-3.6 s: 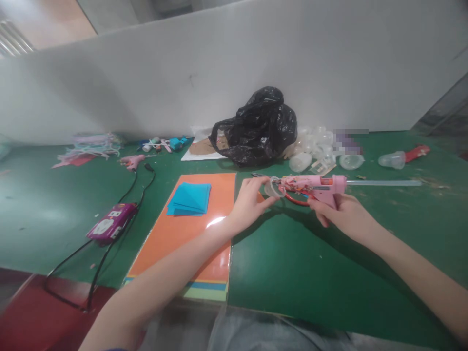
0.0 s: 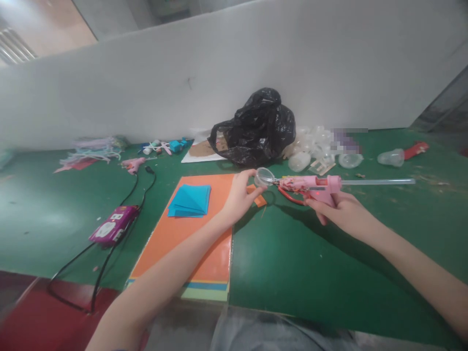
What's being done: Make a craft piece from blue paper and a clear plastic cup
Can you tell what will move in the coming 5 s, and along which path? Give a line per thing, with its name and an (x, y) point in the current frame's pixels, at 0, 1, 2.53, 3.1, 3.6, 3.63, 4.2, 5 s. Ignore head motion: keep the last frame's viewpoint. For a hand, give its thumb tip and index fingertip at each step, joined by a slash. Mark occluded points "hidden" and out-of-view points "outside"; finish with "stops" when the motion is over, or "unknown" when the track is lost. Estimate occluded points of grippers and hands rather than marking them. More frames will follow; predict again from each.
clear plastic cup: (263, 178) (263, 179) (264, 179) (264, 179) (258, 173) (257, 173) (240, 158) (183, 176)
large pink glue gun: (316, 186) (315, 186) (316, 186) (316, 186) (330, 175) (332, 174) (345, 167) (348, 168)
left hand: (266, 186)/(263, 175) (267, 186)/(262, 175) (267, 186)/(263, 175) (267, 186)/(263, 175) (263, 181)/(258, 171) (263, 180)/(257, 170) (245, 164)/(240, 156) (189, 179)/(187, 169)
right hand: (308, 201)/(332, 223) (309, 202)/(332, 223) (309, 201)/(332, 223) (309, 201)/(332, 224) (319, 188)/(330, 207) (320, 186)/(331, 205) (330, 176)/(330, 189) (332, 177)/(336, 189)

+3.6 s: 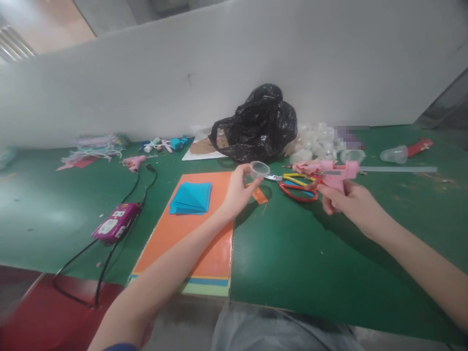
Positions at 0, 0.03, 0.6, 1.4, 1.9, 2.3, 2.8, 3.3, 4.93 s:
clear plastic cup: (259, 171) (258, 170) (241, 156) (184, 173) (188, 182) (190, 190) (194, 196) (194, 196) (273, 208)
large pink glue gun: (331, 173) (333, 171) (347, 164) (350, 165) (348, 165) (349, 164) (349, 165) (342, 168) hidden
blue paper square: (192, 198) (192, 198) (192, 198) (192, 198) (192, 198) (192, 198) (192, 198) (194, 200) (283, 211)
left hand: (264, 178)/(259, 168) (264, 177)/(258, 168) (246, 161)/(240, 153) (190, 176)/(187, 167) (197, 179)/(193, 176) (197, 190)/(196, 182) (197, 196)/(200, 190) (198, 196)/(201, 189) (283, 214)/(283, 200)
right hand: (320, 185)/(331, 204) (321, 184)/(332, 202) (331, 173)/(332, 186) (333, 174)/(337, 186) (332, 176)/(334, 183) (333, 178)/(335, 185) (331, 177)/(336, 186) (328, 179)/(332, 191) unknown

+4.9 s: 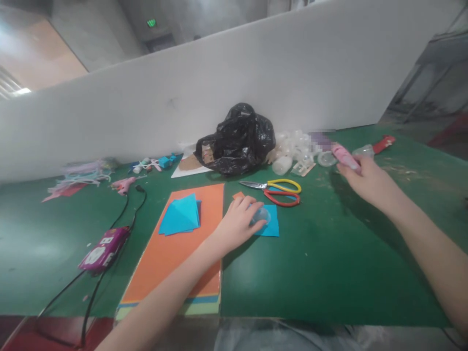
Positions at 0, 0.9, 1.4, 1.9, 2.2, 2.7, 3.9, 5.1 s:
clear plastic cup: (261, 217) (258, 217) (258, 216) (260, 216) (263, 211) (264, 209) (262, 210) (239, 190)
blue paper square: (265, 220) (261, 220) (262, 220) (262, 220) (264, 212) (263, 211) (260, 210) (237, 192)
red and yellow scissors: (273, 189) (273, 189) (273, 189) (273, 189) (273, 189) (273, 189) (272, 188) (289, 198)
left hand: (270, 222)/(270, 208) (265, 218)/(265, 207) (265, 218)/(264, 204) (267, 220)/(266, 209) (266, 219)/(267, 203) (266, 219)/(262, 206) (267, 218)/(260, 191) (240, 190)/(231, 179)

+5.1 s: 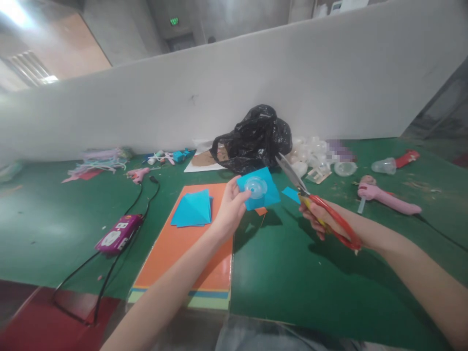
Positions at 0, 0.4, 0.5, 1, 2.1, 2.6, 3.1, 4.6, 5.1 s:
clear plastic cup: (255, 188) (241, 179) (241, 178) (245, 181) (255, 186) (254, 185) (258, 186) (260, 191) (258, 190)
blue paper square: (259, 189) (245, 179) (244, 178) (249, 181) (259, 186) (258, 185) (262, 186) (263, 191) (261, 191)
red and yellow scissors: (311, 201) (309, 207) (309, 209) (306, 220) (305, 218) (302, 215) (301, 216) (299, 217) (297, 217)
left hand: (257, 189)/(247, 177) (241, 178)/(236, 175) (240, 178)/(234, 174) (247, 182)/(241, 179) (258, 188)/(250, 186) (257, 188)/(254, 186) (260, 190)/(256, 184) (265, 192)/(255, 187) (260, 189)/(254, 185)
right hand: (306, 204)/(310, 217) (310, 206)/(314, 225) (309, 207)/(312, 228) (306, 224)/(308, 240) (297, 226)/(313, 238) (295, 213)/(308, 230) (300, 224)/(303, 236) (294, 218)/(302, 235) (292, 219)/(303, 235)

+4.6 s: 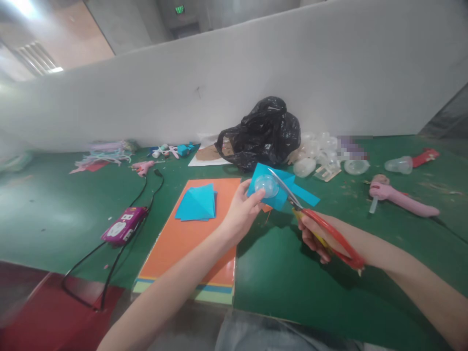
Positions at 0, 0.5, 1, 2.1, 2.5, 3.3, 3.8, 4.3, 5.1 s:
clear plastic cup: (266, 186) (264, 186) (267, 188) (267, 194) (267, 193) (267, 196) (265, 190) stops

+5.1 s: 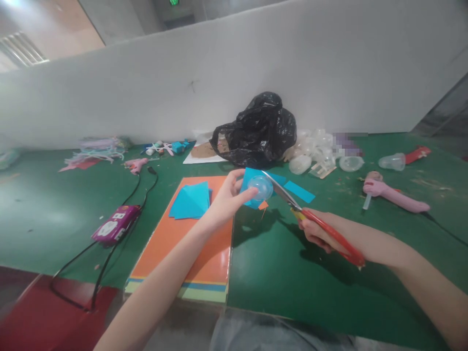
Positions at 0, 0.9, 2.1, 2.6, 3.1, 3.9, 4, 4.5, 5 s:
right hand: (299, 227)/(319, 238) (300, 232)/(316, 238) (301, 229)/(313, 236) (299, 227)/(303, 233) (302, 235)/(319, 237) (299, 227)/(319, 233) (301, 229)/(320, 235) (300, 230)/(313, 234) (297, 224)/(312, 233)

